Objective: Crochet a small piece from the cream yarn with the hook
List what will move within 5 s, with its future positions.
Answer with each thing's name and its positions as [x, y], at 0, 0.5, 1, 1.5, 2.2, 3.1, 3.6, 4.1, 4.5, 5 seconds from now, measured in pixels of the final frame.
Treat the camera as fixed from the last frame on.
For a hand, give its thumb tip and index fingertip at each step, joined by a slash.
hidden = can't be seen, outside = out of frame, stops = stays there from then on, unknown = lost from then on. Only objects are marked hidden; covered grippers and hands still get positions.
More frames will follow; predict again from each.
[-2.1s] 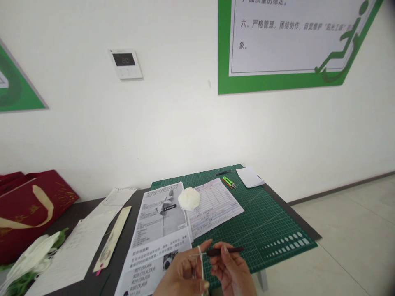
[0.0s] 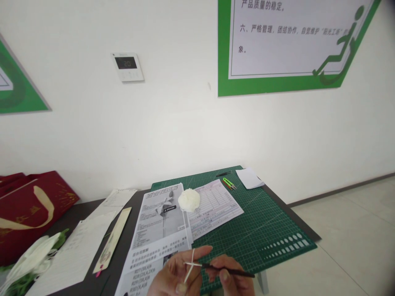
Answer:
dark-handled crochet hook: hidden [226, 264] [217, 257] [216, 256] [217, 256] [221, 259] [223, 262] [226, 266] [227, 266] [230, 268]
cream yarn crochet piece: [187, 276] [186, 277] [199, 279] [200, 279] [206, 280] [199, 268] [191, 277] stops
left hand: outside/[206, 251] [179, 295]/[204, 254] [204, 287]/[207, 245] [204, 288]/[206, 236] [208, 282]/[205, 240] [205, 269]/[202, 239] [196, 284]/[205, 251] [190, 288]/[205, 253] [188, 291]/[205, 256] [189, 292]/[206, 258]

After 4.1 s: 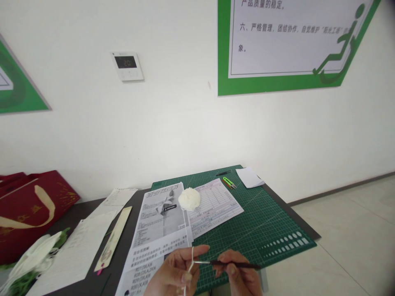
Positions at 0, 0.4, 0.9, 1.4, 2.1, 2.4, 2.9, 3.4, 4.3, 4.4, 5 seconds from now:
dark-handled crochet hook: [226, 264] [227, 264] [230, 265] [229, 264] [227, 262] [221, 255] [217, 256] [219, 252] [216, 271] [215, 273] [226, 261]
cream yarn crochet piece: [188, 272] [188, 274] [190, 274] [192, 275] [187, 277] [195, 269] [201, 272] [204, 275] [195, 274] [194, 276] [189, 273]
left hand: [191, 285]/[205, 251] [188, 288]/[206, 254] [190, 289]/[206, 256] [195, 289]/[207, 248] [188, 293]/[203, 257] [201, 271]/[202, 245] [208, 276]/[203, 236] [210, 282]/[209, 239] [199, 284]/[207, 244] [195, 289]/[209, 246] [189, 287]/[208, 247]

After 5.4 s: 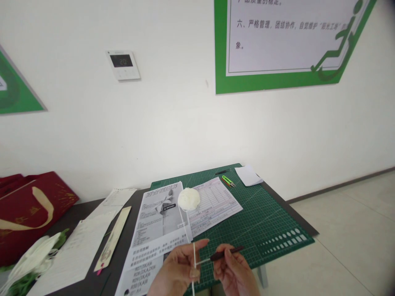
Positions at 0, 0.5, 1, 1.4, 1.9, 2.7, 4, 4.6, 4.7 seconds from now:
dark-handled crochet hook: [220, 255] [218, 250] [218, 250] [216, 253] [217, 253] [207, 263] [213, 265] [227, 260] [226, 261]
cream yarn crochet piece: [195, 271] [203, 273] [203, 272] [203, 270] [203, 268] [203, 260] [199, 262] [191, 268] [190, 269]
left hand: [198, 277]/[204, 243] [208, 279]/[209, 237] [208, 279]/[206, 230] [209, 270]/[203, 231] [206, 258]/[204, 243] [203, 255]/[198, 231] [204, 262]/[203, 233] [196, 274]/[203, 242] [194, 276]/[203, 245]
right hand: [226, 250]/[219, 251] [224, 247]/[217, 247] [224, 247]/[217, 246] [222, 248]/[215, 249] [222, 249]/[215, 249] [213, 275]/[207, 265] [220, 278]/[216, 266] [231, 263]/[225, 258] [232, 263]/[224, 258]

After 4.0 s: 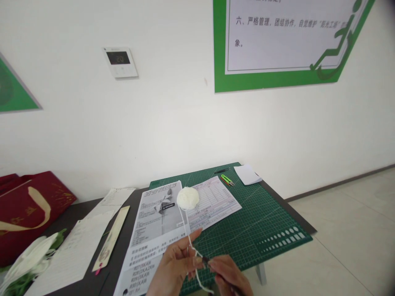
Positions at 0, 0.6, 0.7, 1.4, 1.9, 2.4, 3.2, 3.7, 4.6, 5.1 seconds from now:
dark-handled crochet hook: [211, 265] [225, 259] [224, 260] [218, 250] [217, 251] [215, 251] [216, 269] [223, 258] [217, 250] [217, 249]
cream yarn crochet piece: [197, 261] [189, 267] [188, 269] [203, 269] [202, 268] [200, 267] [194, 269] [188, 270] [203, 269] [202, 270]
left hand: [202, 261]/[201, 233] [194, 274]/[201, 242] [192, 276]/[201, 245] [209, 268]/[207, 245] [208, 268]/[203, 232] [206, 268]/[199, 227] [198, 277]/[204, 241] [190, 281]/[203, 243] [211, 272]/[209, 236] [209, 274]/[206, 233]
right hand: [218, 277]/[214, 266] [230, 262]/[223, 257] [230, 262]/[223, 258] [221, 248]/[215, 248] [221, 246]/[215, 247] [220, 246]/[214, 247] [218, 275]/[212, 265] [227, 259]/[221, 256] [222, 247]/[217, 247] [222, 246]/[216, 246]

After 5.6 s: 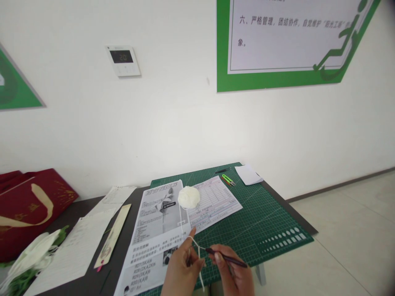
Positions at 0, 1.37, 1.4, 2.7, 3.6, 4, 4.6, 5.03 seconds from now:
dark-handled crochet hook: [222, 257] [227, 261] [227, 261] [227, 259] [216, 252] stops
cream yarn crochet piece: [200, 261] [187, 274] [188, 274] [188, 278] [202, 274] [202, 273] [206, 265] [203, 264]
left hand: [203, 259]/[196, 227] [189, 287]/[206, 247] [188, 287]/[206, 248] [187, 294]/[205, 254] [210, 278]/[205, 232] [209, 279]/[205, 233] [209, 266]/[206, 238] [207, 260]/[204, 240]
right hand: [216, 255]/[212, 251] [231, 264]/[224, 259] [232, 264]/[225, 259] [234, 259]/[226, 257] [221, 249]/[214, 249] stops

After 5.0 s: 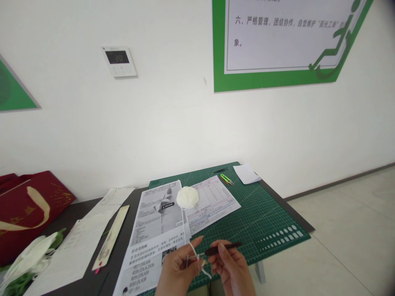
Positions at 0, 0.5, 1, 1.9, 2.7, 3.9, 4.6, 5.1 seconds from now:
dark-handled crochet hook: [215, 250] [216, 249] [203, 258] [219, 257] [223, 258] [223, 259] [217, 252] [216, 252]
cream yarn crochet piece: [202, 264] [202, 263] [199, 257] [195, 266] [187, 275] [188, 278] [202, 272] [201, 269]
left hand: [205, 260]/[203, 239] [205, 256]/[202, 235] [202, 253]/[192, 228] [200, 266]/[203, 239] [190, 284]/[205, 253] [189, 290]/[203, 252] [206, 270]/[205, 241] [207, 267]/[203, 232]
right hand: [220, 246]/[214, 246] [220, 246]/[213, 246] [205, 272]/[201, 262] [223, 258]/[216, 254] [228, 257]/[221, 258] [229, 259]/[222, 257] [222, 247]/[215, 248] [221, 246]/[214, 248]

